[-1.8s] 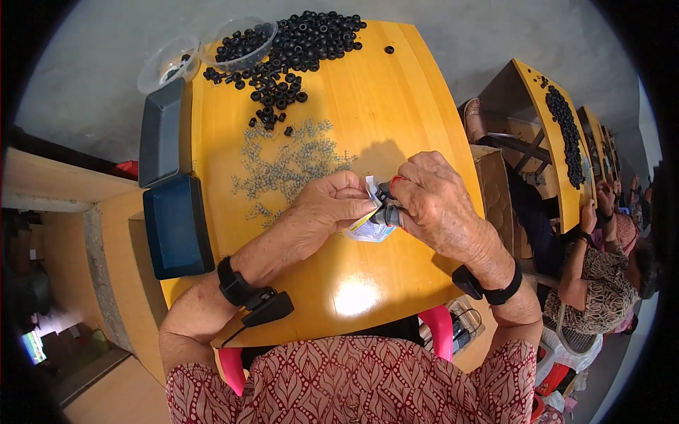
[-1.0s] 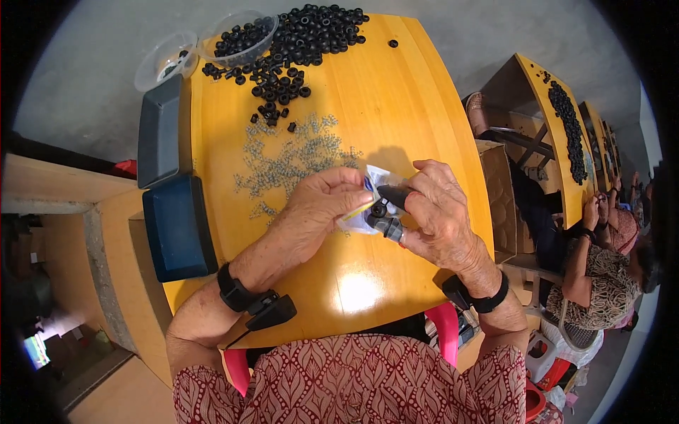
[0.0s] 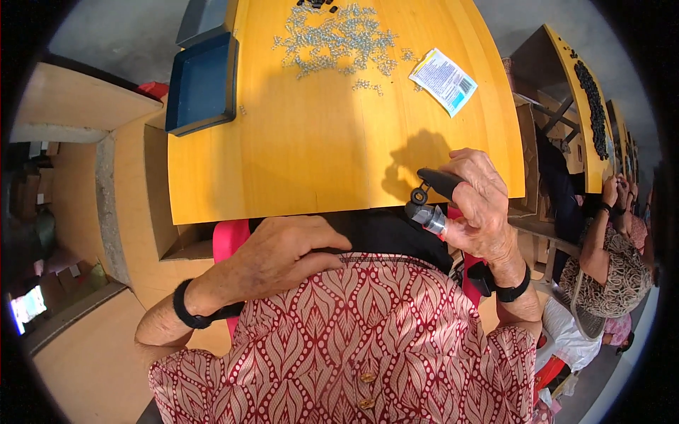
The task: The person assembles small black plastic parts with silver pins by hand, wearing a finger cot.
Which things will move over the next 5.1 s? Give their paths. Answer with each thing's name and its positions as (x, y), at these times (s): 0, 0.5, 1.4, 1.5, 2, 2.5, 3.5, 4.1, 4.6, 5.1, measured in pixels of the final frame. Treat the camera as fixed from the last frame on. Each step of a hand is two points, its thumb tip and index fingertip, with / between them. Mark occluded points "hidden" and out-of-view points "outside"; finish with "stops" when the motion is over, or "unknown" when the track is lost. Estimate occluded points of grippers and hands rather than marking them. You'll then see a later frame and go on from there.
small black plastic ring: (419, 196) (380, 205) (375, 205) (375, 203) (376, 195) (376, 195) hidden (377, 213) (376, 216) (406, 194)
left hand: (337, 262)/(344, 247) (338, 176)/(334, 174) (366, 205)/(367, 181) (366, 205)/(365, 181) (367, 199)/(360, 172) (366, 199)/(360, 172) (367, 202)/(362, 179) (352, 225)/(384, 191) (353, 221)/(380, 200) (353, 176)/(368, 158)
right hand: (432, 217)/(440, 185) (405, 219)/(410, 199) (395, 221)/(398, 212) (396, 223)/(399, 210) (388, 218)/(396, 202) (387, 214)/(398, 201) (385, 220)/(396, 206) (384, 219)/(401, 213) (382, 228)/(392, 218) (405, 204)/(420, 187)

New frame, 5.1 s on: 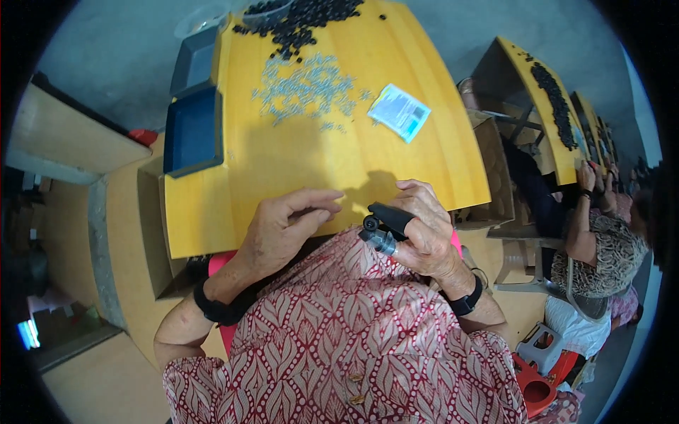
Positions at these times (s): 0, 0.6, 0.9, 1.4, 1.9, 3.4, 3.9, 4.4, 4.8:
small black plastic ring: (370, 224) (508, 156) (527, 157) hidden hidden hidden hidden hidden hidden
left hand: (323, 214)/(335, 197) (311, 208)/(321, 202) (307, 207)/(315, 199) (305, 204)/(312, 197) (303, 201)/(310, 195) (306, 206)/(314, 200) (301, 200)/(308, 193) (303, 201)/(308, 192) (306, 202)/(313, 196)
right hand: (371, 233)/(381, 215) (495, 162)/(518, 153) (518, 163)/(535, 163) (579, 196)/(575, 195) (576, 212)/(569, 205) (565, 185)/(555, 173) (586, 200)/(583, 194) (579, 208)/(574, 197) (578, 199)/(571, 189)

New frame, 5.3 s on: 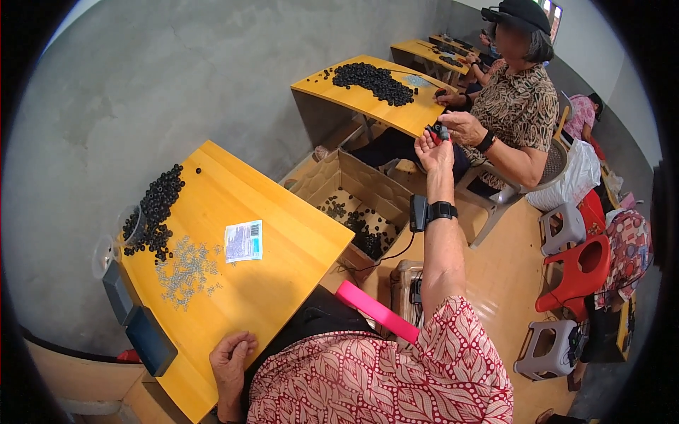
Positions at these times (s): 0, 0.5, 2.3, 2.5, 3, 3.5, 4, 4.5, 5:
small black plastic ring: hidden hidden (381, 145) (381, 147) (365, 148) (330, 158) (131, 309) (137, 394) hidden
left hand: (244, 342)/(246, 335) (244, 342)/(246, 334) (382, 150)/(376, 147) (381, 151)/(375, 148) (365, 152)/(361, 149) (332, 164)/(332, 160) (123, 313)/(134, 303) (133, 397)/(137, 393) (171, 407)/(175, 404)
right hand: (441, 129)/(430, 130) (435, 128)/(426, 125) (392, 169)/(394, 155) (392, 170)/(393, 157) (379, 178)/(382, 162) (363, 176)/(361, 159) (301, 207)/(282, 195) (270, 225)/(262, 222) (276, 226)/(268, 210)

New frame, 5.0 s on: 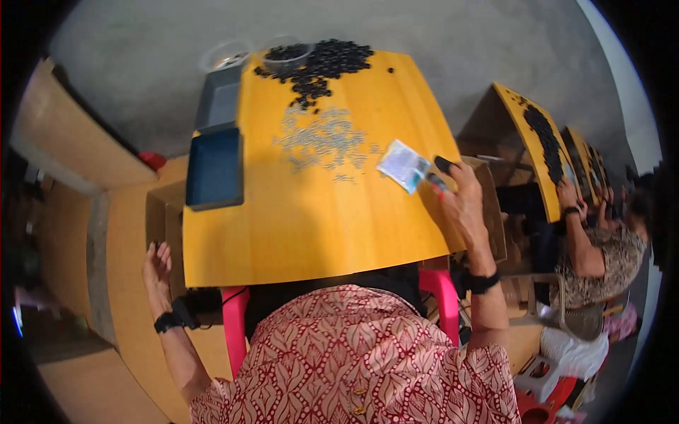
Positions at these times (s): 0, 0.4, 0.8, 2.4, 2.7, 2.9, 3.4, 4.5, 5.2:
white and blue sachet: (404, 166) (429, 155) (547, 189) (445, 249) (437, 253) (432, 253) (447, 259) (388, 59) (388, 59)
left hand: (151, 243)/(157, 242) (141, 229)/(146, 224) (141, 245)/(150, 227) (141, 252)/(145, 254) (129, 251)/(132, 254) (112, 271)/(113, 275) (116, 289)/(119, 292) (144, 296)/(144, 294) (158, 248)/(160, 240)
right hand: (437, 183)/(442, 164) (434, 167)/(434, 169) (539, 196)/(533, 187) (448, 257)/(450, 257) (438, 254)/(442, 254) (426, 258)/(441, 250) (459, 259)/(459, 259) (415, 68)/(422, 68) (378, 107)/(385, 107)

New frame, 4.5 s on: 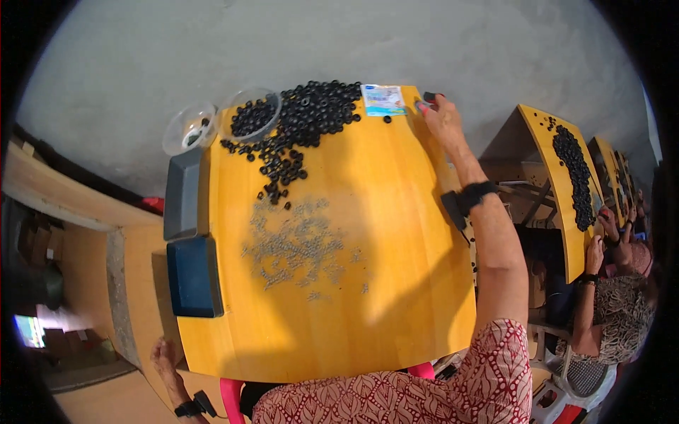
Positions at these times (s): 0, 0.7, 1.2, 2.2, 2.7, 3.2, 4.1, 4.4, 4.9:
small black plastic ring: hidden hidden hidden (281, 312) (298, 334) (296, 325) (297, 326) (309, 337) (312, 344)
small silver pin: hidden hidden hidden hidden hidden hidden hidden (351, 327) (316, 348)
left hand: (163, 342)/(164, 337) (167, 323)/(168, 314) (216, 329)/(218, 319) (268, 309)/(284, 300) (288, 333)/(303, 325) (290, 328)/(297, 318) (292, 328)/(299, 317) (303, 342)/(310, 329) (309, 353)/(313, 338)
right hand: (417, 105)/(428, 102) (363, 179)/(372, 176) (319, 172)/(327, 151) (294, 322)/(282, 309) (314, 343)/(307, 335) (353, 325)/(351, 316) (386, 259)/(391, 245) (350, 321)/(348, 312) (325, 351)/(319, 341)

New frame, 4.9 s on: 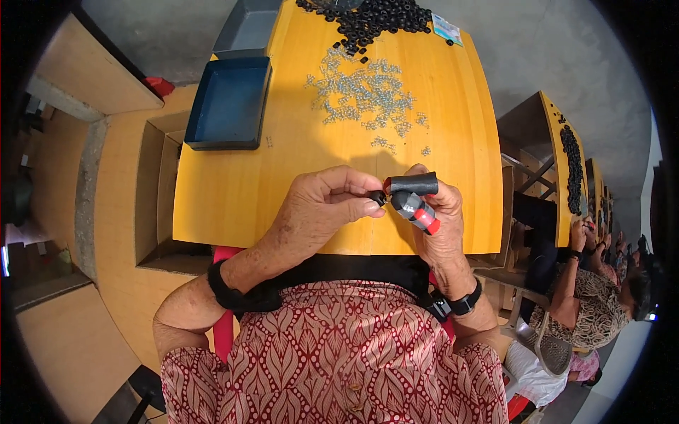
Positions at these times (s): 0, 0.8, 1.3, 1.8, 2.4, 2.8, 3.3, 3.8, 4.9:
small black plastic ring: (377, 197) (370, 193) (362, 182) (336, 170) (344, 142) (330, 139) (340, 148) stops
small silver pin: (387, 198) (374, 188) (365, 182) (341, 170) (346, 139) (335, 139) (344, 147) stops
small black plastic ring: (364, 59) (364, 59) (364, 59) (364, 59) (364, 59) (364, 59) hidden hidden (421, 150)
left hand: (372, 208)/(378, 190) (366, 202)/(374, 188) (354, 190)/(364, 177) (336, 183)/(345, 170) (343, 149)/(346, 133) (332, 144)/(331, 129) (340, 154)/(339, 142) (339, 153)/(339, 141) (339, 151)/(342, 137)
right hand: (397, 203)/(395, 186) (383, 212)/(388, 192) (390, 201)/(394, 170) (382, 189)/(384, 171) (325, 186)/(328, 170) (410, 77)/(412, 70) (392, 68)/(394, 56) (391, 70)/(394, 57) (436, 159)/(441, 141)

